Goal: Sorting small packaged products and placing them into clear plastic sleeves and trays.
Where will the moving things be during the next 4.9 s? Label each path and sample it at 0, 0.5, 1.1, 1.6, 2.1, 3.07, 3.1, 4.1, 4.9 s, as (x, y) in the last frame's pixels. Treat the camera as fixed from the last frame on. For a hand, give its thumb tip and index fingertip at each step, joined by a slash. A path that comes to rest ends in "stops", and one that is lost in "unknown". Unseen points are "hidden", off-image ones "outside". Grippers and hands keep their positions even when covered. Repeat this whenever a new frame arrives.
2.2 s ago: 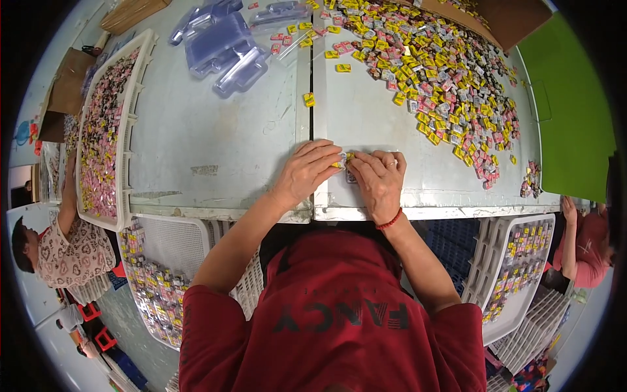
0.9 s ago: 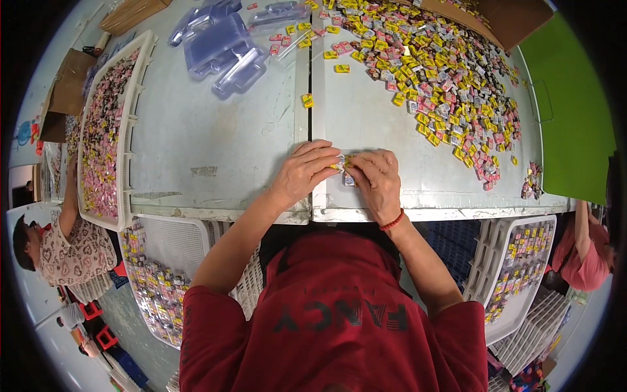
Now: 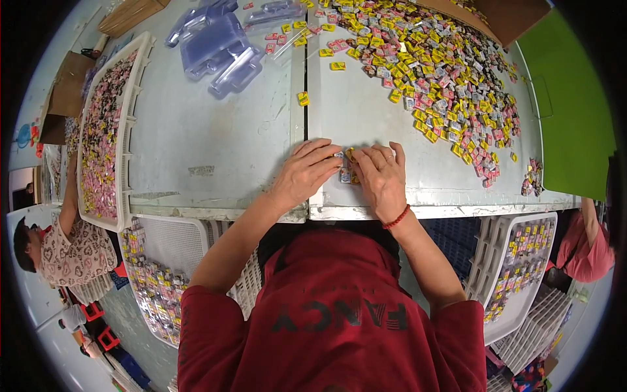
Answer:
clear plastic tray filled with packets: (357, 167) (355, 167) (357, 168) (357, 168) (356, 166) (351, 166) (350, 166) (366, 180) (366, 180)
small silver packet: (339, 157) (341, 165) (339, 164) (339, 165) (339, 161) (331, 158) (330, 158) (353, 173) (363, 159)
left hand: (333, 171)/(337, 161) (337, 175)/(340, 156) (333, 168)/(336, 156) (334, 158)/(334, 150) (337, 168)/(332, 157) (323, 155)/(321, 151) (322, 154)/(321, 150) (342, 169)/(348, 162) (347, 181)/(347, 171)
right hand: (358, 165)/(356, 154) (354, 171)/(354, 161) (352, 171)/(354, 160) (352, 168)/(356, 159) (351, 169)/(355, 160) (344, 168)/(346, 159) (345, 167)/(346, 159) (354, 189)/(364, 147) (358, 181)/(359, 147)

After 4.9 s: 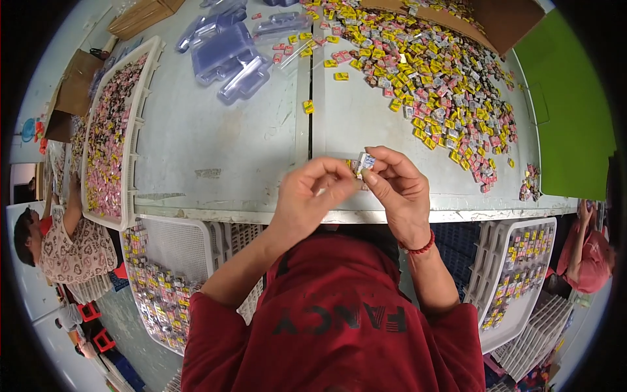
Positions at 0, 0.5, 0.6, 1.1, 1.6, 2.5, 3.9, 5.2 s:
clear plastic tray filled with packets: (366, 176) (366, 176) (366, 176) (366, 176) (366, 176) (351, 170) stops
small silver packet: (365, 162) (366, 167) (369, 163) (377, 169) (366, 163) (344, 165) hidden (343, 159)
left hand: (350, 183)/(350, 173) (357, 181)/(352, 174) (358, 174)/(354, 170) (345, 166)/(352, 158) (350, 168)/(350, 150) (340, 180)/(338, 152) (338, 173)/(339, 154) (332, 171)/(331, 165)
right hand: (361, 183)/(361, 151) (375, 180)/(376, 157) (380, 176)/(378, 154) (389, 167)/(368, 153) (379, 164)/(368, 151) (350, 164)/(348, 157) (352, 178)/(346, 159) (350, 181)/(344, 166)

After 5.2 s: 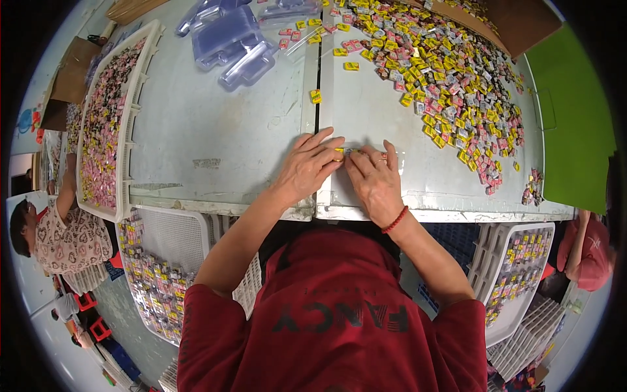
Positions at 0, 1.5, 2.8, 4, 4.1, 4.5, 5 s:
clear plastic tray filled with packets: (360, 162) (361, 158) (198, 129) (208, 146) stops
empty clear plastic tray: hidden hidden (245, 69) (247, 61) (255, 56) (370, 173) (365, 166)
small yellow packet: (315, 96) (315, 96) (308, 92) (366, 80) stops
left hand: (336, 164)/(336, 158) (330, 155)/(328, 131) (230, 120)/(221, 117) (249, 59)/(249, 64) (263, 58)/(263, 57) (364, 176)/(371, 158) (341, 86)/(342, 67)
right hand: (355, 175)/(349, 160) (399, 159)/(400, 145) (319, 101)/(320, 87) (379, 125)/(379, 116) (388, 128)/(388, 119) (407, 107)/(408, 95) (384, 114)/(377, 95)

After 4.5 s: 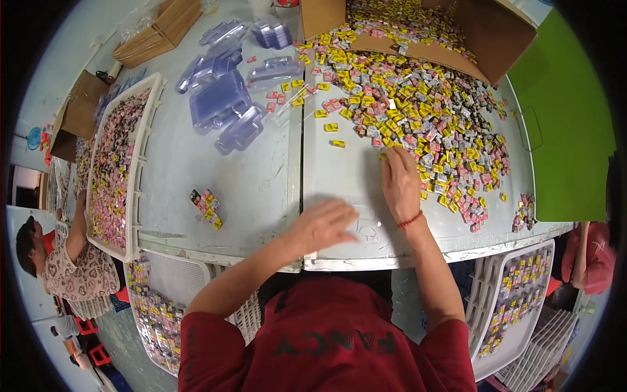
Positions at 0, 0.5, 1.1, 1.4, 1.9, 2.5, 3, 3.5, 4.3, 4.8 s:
small yellow packet: (338, 144) (338, 144) (348, 162) (338, 162) (336, 164) (336, 164) (341, 165) stops
small silver packet: hidden hidden (360, 166) (359, 165) (360, 166) (360, 166) (365, 154) (361, 164) stops
small silver packet: hidden hidden (362, 152) (362, 152) (362, 152) (328, 158) hidden hidden (334, 167) (334, 167)
small yellow packet: hidden hidden (374, 153) (374, 153) (374, 151) (383, 177) (381, 174) (379, 170) hidden hidden
left hand: (349, 229)/(353, 213) (325, 146)/(324, 127) (346, 172)/(352, 151) (342, 171)/(341, 149) (349, 160)/(355, 142) (323, 164)/(331, 150) (360, 161)/(370, 146) (356, 178)/(360, 151) (342, 157)/(339, 138) (346, 132)/(342, 121)
right hand: (386, 160)/(386, 149) (365, 170)/(356, 152) (373, 175)/(374, 162) (372, 172)/(373, 157) (383, 162)/(382, 148) (381, 179)/(387, 174) (378, 172)/(384, 155) (372, 176)/(379, 156) (370, 174)/(372, 154) (372, 171)/(374, 154)

